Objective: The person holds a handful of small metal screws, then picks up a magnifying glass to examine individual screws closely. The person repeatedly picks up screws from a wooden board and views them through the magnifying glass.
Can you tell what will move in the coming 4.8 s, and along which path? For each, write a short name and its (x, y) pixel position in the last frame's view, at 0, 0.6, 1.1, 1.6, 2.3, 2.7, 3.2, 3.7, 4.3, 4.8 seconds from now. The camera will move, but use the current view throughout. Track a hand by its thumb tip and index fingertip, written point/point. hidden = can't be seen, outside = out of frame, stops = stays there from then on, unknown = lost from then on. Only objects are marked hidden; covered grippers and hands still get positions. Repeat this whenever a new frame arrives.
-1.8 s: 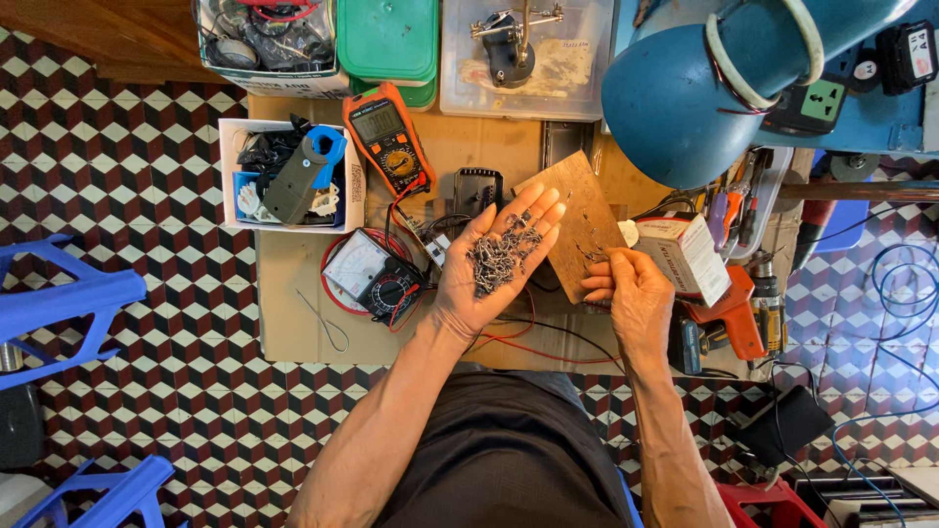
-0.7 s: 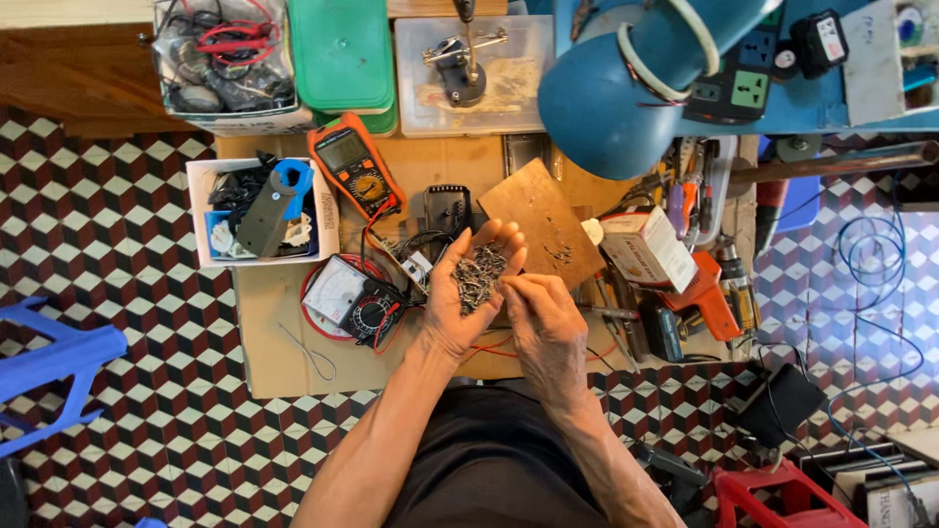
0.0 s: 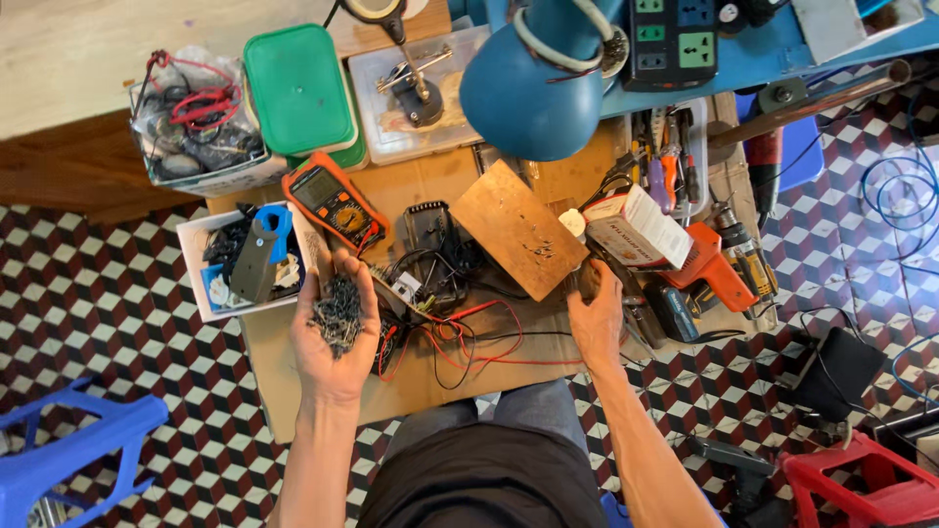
handful of small metal screws: (337, 312) (425, 318) (510, 296) (537, 317) (513, 307) (499, 308) (490, 305) (485, 310) (463, 314) (470, 297)
small white flip-top bottle: (572, 223) (616, 272) (564, 324) (565, 314) (548, 308) (540, 305) (532, 299) (542, 301) (535, 307) (526, 288)
left hand: (309, 275)/(322, 256) (408, 277)/(427, 267) (483, 243)/(528, 237) (488, 270)/(547, 273) (461, 267)/(524, 267) (438, 270)/(515, 264) (426, 259)/(506, 263) (415, 265)/(502, 269) (387, 270)/(486, 268) (396, 251)/(500, 251)
right hand: (572, 283)/(598, 249) (588, 262)/(630, 239) (537, 368)/(560, 311) (568, 359)/(572, 304) (539, 355)/(537, 296) (525, 344)/(522, 283) (510, 339)/(506, 277) (518, 327)/(513, 278) (493, 331)/(485, 279) (482, 327)/(477, 254)

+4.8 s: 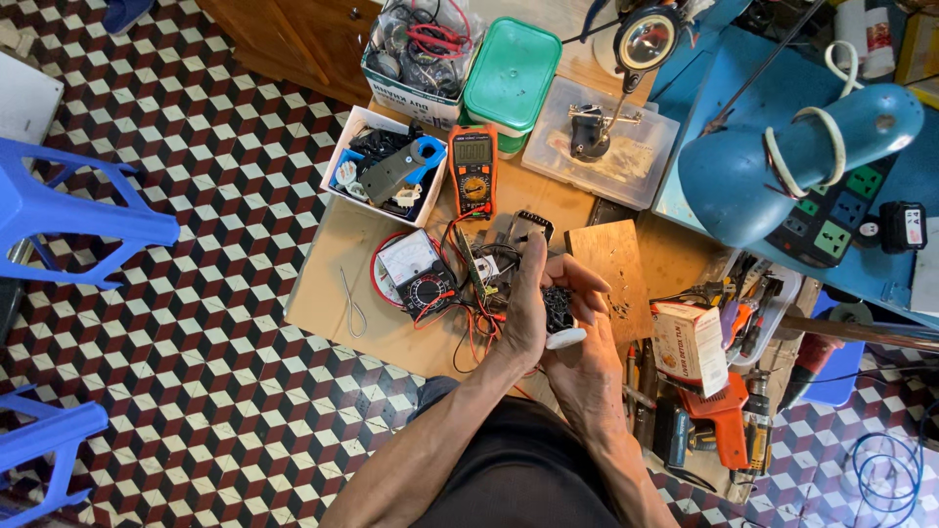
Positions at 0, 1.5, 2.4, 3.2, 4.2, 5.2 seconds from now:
handful of small metal screws: (556, 308) (583, 321) (601, 322) (602, 326) hidden hidden
small white flip-top bottle: (565, 337) (569, 326) (585, 324) (588, 330) (604, 320) (565, 309)
left hand: (531, 238)/(597, 291) (559, 255)/(632, 299) (573, 272)/(647, 296) (577, 286)/(647, 303) (642, 329)/(648, 254) (592, 315)/(575, 271)
right hand: (534, 340)/(573, 282) (568, 346)/(603, 300) (575, 338)/(601, 301) (579, 341)/(608, 311) (585, 336)/(625, 294) (559, 330)/(595, 287)

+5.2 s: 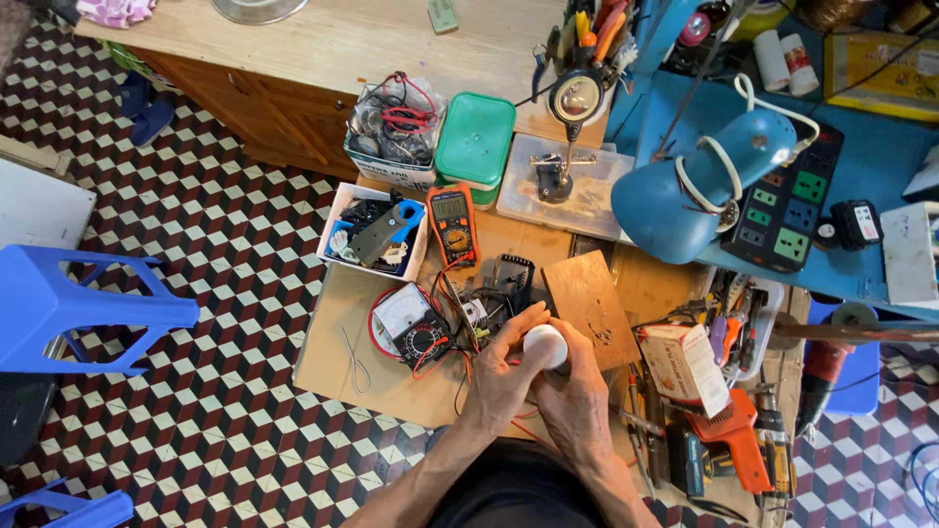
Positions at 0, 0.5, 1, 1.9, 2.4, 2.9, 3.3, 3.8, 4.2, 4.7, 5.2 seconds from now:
small white flip-top bottle: (544, 348) (505, 293) (453, 132) (464, 127) stops
left hand: (551, 349)/(540, 311) (485, 255)/(498, 252) (464, 78)/(456, 84) (597, 318)/(592, 315) (593, 297)/(588, 294) (618, 291)/(620, 279) (618, 287)/(608, 281) (620, 294)/(616, 275) (629, 272)/(625, 236) (624, 257)/(615, 221) (609, 256)/(615, 257)
right hand: (531, 367)/(556, 324) (480, 300)/(512, 250) (598, 438)/(640, 430) (658, 344)/(650, 339) (660, 320)/(655, 318) (652, 316)/(649, 313) (669, 321)/(666, 318) (654, 286)/(642, 283) (642, 269)/(633, 265) (637, 259)/(628, 257) (633, 258)/(626, 255)

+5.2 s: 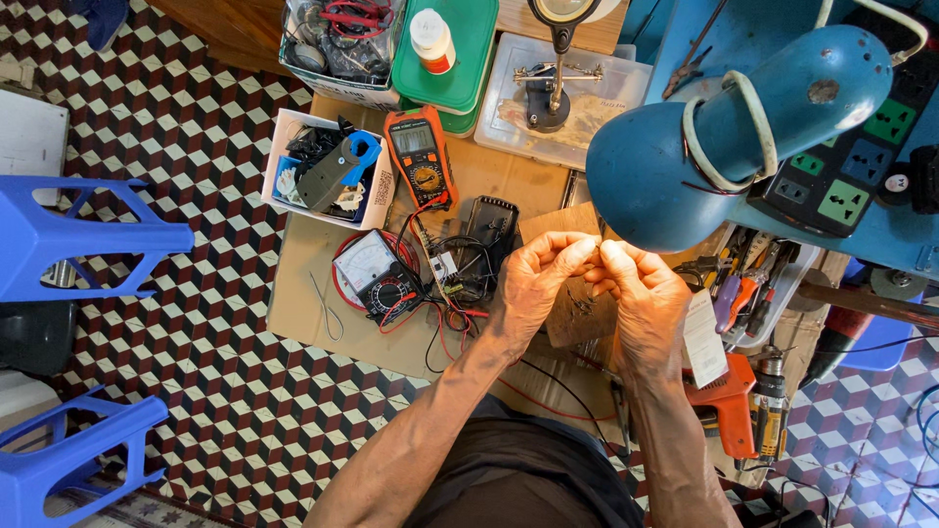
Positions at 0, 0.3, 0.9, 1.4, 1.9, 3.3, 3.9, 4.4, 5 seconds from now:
black magnifying glass with clip stand: (560, 53) (560, 53) (560, 53) (560, 53) (560, 53) (659, 344) (599, 325) (593, 318) (595, 317)
tiny dark screw: (599, 246) (594, 251) (602, 250) (601, 250) hidden hidden hidden hidden (579, 275)
left hand: (580, 248)/(591, 245) (580, 248)/(594, 243) (590, 250)/(606, 244) (587, 257)/(606, 251) (368, 238)/(381, 228) (573, 279)/(573, 258) (575, 283)/(581, 263) (579, 285)/(580, 271) (582, 288)/(584, 280)
right hand: (612, 250)/(606, 242) (609, 256)/(597, 252) (613, 258)/(608, 251) (614, 262)/(608, 255) (480, 172)/(487, 156) (651, 390)/(642, 386) (592, 382)/(599, 349) (582, 371)/(592, 332) (582, 371)/(594, 331)

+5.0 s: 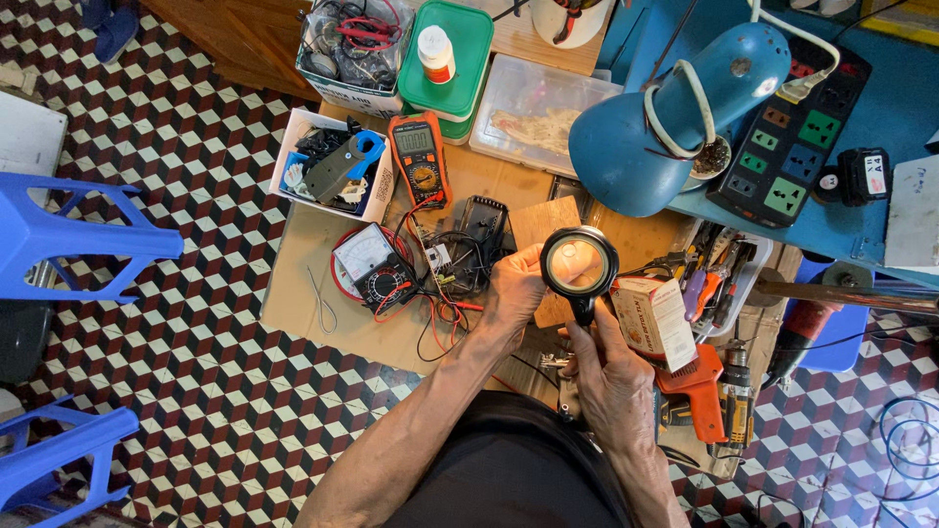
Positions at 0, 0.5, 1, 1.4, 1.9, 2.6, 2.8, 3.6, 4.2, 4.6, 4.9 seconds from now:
black magnifying glass with clip stand: (582, 308) (583, 306) (582, 306) (583, 306) (584, 307) (585, 315) (620, 330) (659, 361) stops
left hand: (574, 260)/(574, 257) (573, 259)/(575, 258) (572, 259)/(574, 261) (572, 261)/(577, 259) (574, 264)/(579, 257) (559, 272)/(564, 261) (530, 274)/(530, 263) (546, 265)/(544, 259) (558, 302)/(563, 290) (558, 303)/(556, 294) (557, 306)/(554, 300)
right hand: (573, 333)/(583, 299) (573, 332)/(585, 298) (572, 332)/(585, 296) (572, 334)/(585, 298) (573, 333)/(585, 298) (577, 343)/(587, 312) (606, 357)/(613, 329) (646, 376)/(649, 355) (646, 377)/(647, 360) (644, 374)/(648, 353) (645, 378)/(652, 354)

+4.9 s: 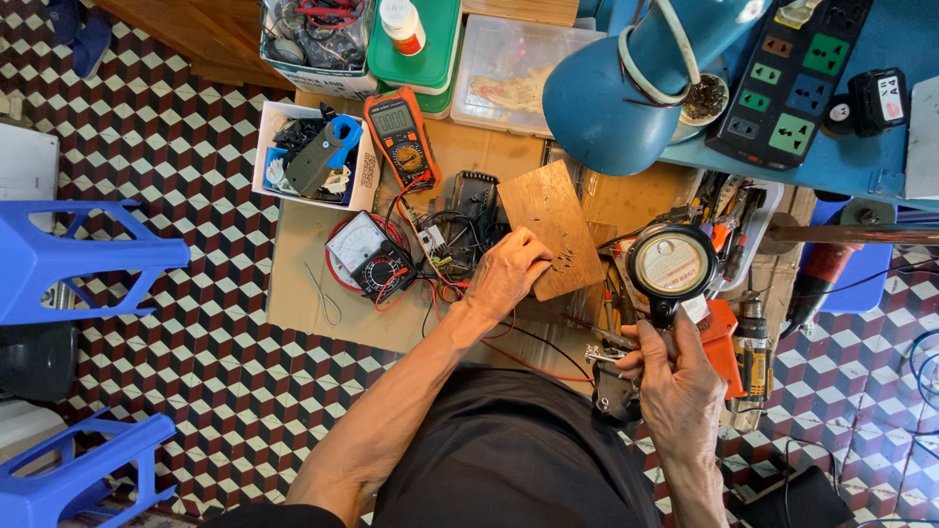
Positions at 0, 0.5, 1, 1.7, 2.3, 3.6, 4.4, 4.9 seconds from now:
black magnifying glass with clip stand: (662, 309) (658, 312) (643, 299) (585, 267) (585, 262) (584, 270) (587, 273) (593, 281)
tiny dark screw: hidden hidden (560, 225) (577, 216) (578, 213) (574, 221) (578, 225) (586, 232)
left hand: (548, 263)/(544, 256) (554, 261)/(545, 254) (550, 227)/(556, 218) (565, 228)/(570, 216) (567, 232)/(567, 215) (565, 236)/(572, 227) (571, 238)/(579, 228) (574, 245)/(586, 225)
right hand: (646, 328)/(652, 301) (642, 329)/(648, 302) (628, 318)/(636, 292) (575, 289)/(579, 262) (573, 284)/(576, 257) (573, 291)/(576, 262) (575, 292)/(579, 267) (582, 298)/(582, 276)

